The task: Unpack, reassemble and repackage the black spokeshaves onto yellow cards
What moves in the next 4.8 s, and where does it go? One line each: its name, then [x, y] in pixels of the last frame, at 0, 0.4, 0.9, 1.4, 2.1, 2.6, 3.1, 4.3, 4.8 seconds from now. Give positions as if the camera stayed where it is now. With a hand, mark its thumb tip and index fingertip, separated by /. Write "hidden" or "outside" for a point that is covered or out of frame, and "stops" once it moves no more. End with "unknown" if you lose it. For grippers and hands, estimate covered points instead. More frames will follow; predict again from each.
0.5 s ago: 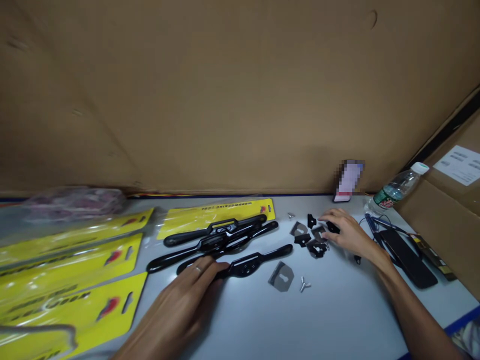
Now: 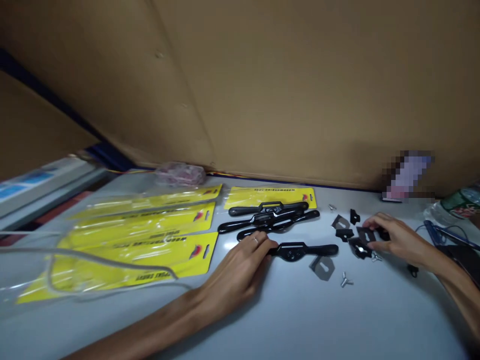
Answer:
black spokeshave body: [293, 252] [293, 256] [295, 257] [299, 271] [298, 273] [299, 271] [300, 271] [296, 266] [295, 268]
slotted steel blade: [365, 235] [370, 237] [359, 223] [299, 251] [302, 255] [301, 253] [302, 259] [295, 271] [295, 272]
left hand: [267, 254]/[278, 252] [267, 257]/[279, 253] [268, 259]/[280, 258] [269, 272]/[281, 273] [270, 268]/[287, 266] [270, 269]/[290, 263] [271, 267]/[291, 261] [275, 268]/[288, 264] [263, 274]/[296, 269]
right hand: [369, 243]/[364, 231] [368, 242]/[366, 228] [359, 224]/[358, 217] [296, 244]/[288, 245] [301, 247]/[293, 249] [303, 249]/[294, 250] [304, 252]/[295, 254] [299, 284]/[291, 257] [303, 277]/[300, 270]

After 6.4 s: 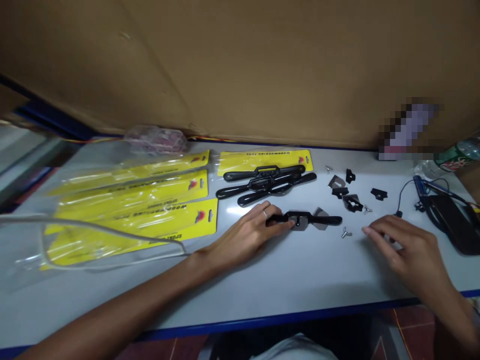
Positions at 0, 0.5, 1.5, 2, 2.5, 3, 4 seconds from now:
black cap plate: [379, 194] [379, 194] [377, 198] [315, 224] [298, 218] [297, 221] [295, 221]
left hand: [268, 226]/[294, 224] [265, 227]/[294, 225] [260, 233]/[296, 223] [263, 233]/[296, 224] [269, 230]/[295, 225] [255, 236]/[294, 228] [276, 231]/[297, 226]
right hand: [366, 228]/[364, 236] [353, 230]/[349, 227] [378, 196]/[377, 198] [318, 213]/[319, 218] [305, 213]/[302, 219] [305, 215]/[302, 221] [303, 221]/[298, 223]

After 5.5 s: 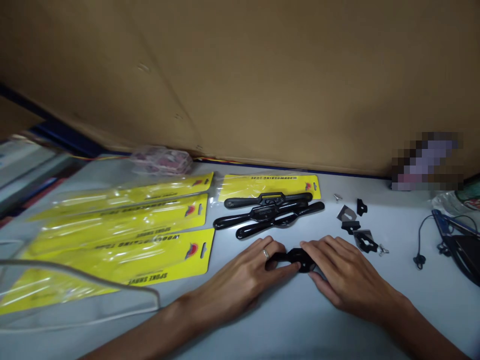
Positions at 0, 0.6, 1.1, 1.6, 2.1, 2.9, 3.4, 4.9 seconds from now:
left hand: [269, 268]/[302, 266] [261, 273]/[300, 266] [266, 268]/[301, 265] [271, 267]/[301, 265] [274, 264]/[302, 266] [265, 267]/[303, 263] [262, 268]/[302, 264] [279, 270]/[298, 265]
right hand: [312, 268]/[300, 245] [312, 268]/[300, 248] [313, 266]/[301, 248] [311, 268]/[301, 247] [334, 257]/[326, 233] [383, 257]/[381, 253] [377, 256]/[383, 261] [308, 267]/[297, 264]

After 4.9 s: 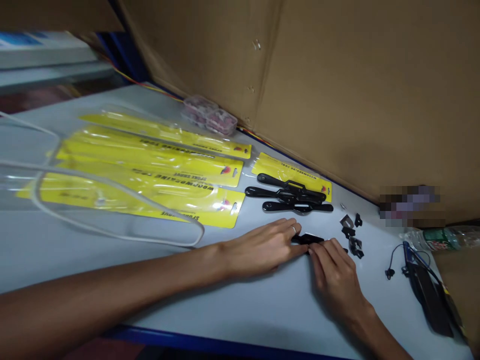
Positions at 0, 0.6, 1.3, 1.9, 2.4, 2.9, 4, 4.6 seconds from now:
left hand: [286, 248]/[302, 249] [280, 247]/[303, 249] [281, 248]/[303, 250] [278, 250]/[305, 250] [272, 251]/[307, 249] [269, 249]/[307, 249] [272, 242]/[303, 247] [272, 244]/[307, 249]
right hand: [314, 251]/[305, 247] [320, 253]/[307, 249] [323, 253]/[314, 247] [313, 263]/[310, 236] [322, 260]/[320, 262] [321, 259]/[325, 281] [322, 253]/[320, 255] [319, 256]/[312, 247]

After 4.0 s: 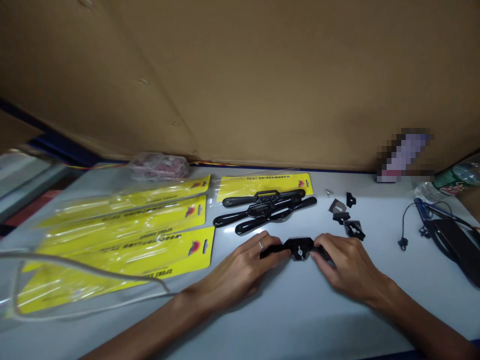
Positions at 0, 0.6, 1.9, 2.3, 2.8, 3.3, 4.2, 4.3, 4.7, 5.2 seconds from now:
left hand: [259, 260]/[291, 253] [258, 262]/[296, 253] [275, 259]/[297, 257] [262, 262]/[286, 262] [260, 257]/[279, 265] [261, 258]/[282, 262] [255, 265]/[279, 264] [255, 265]/[281, 263] [272, 254]/[284, 251] [278, 257]/[279, 265]
right hand: [314, 251]/[314, 253] [310, 257]/[303, 249] [303, 257]/[303, 259] [303, 254]/[308, 267] [302, 259]/[306, 262] [312, 252]/[309, 255] [301, 253]/[307, 267] [301, 254]/[307, 267] [314, 264]/[302, 266] [307, 253]/[303, 268]

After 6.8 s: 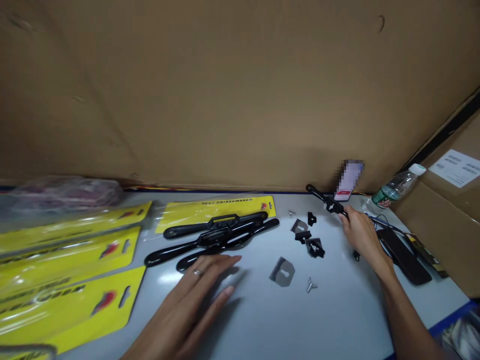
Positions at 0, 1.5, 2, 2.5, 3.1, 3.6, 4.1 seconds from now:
black spokeshave body: [235, 241] [236, 242] [241, 254] [260, 280] [262, 283] [262, 287] [262, 281]
slotted steel blade: [283, 272] [285, 274] [292, 276] [279, 245] [260, 269] [263, 274] [263, 287]
right hand: [340, 216]/[340, 217] [293, 281]/[284, 271] [290, 279]/[288, 281] [281, 240]/[277, 244] [262, 262]/[259, 269] [268, 280]/[257, 267] [266, 294]/[256, 276]

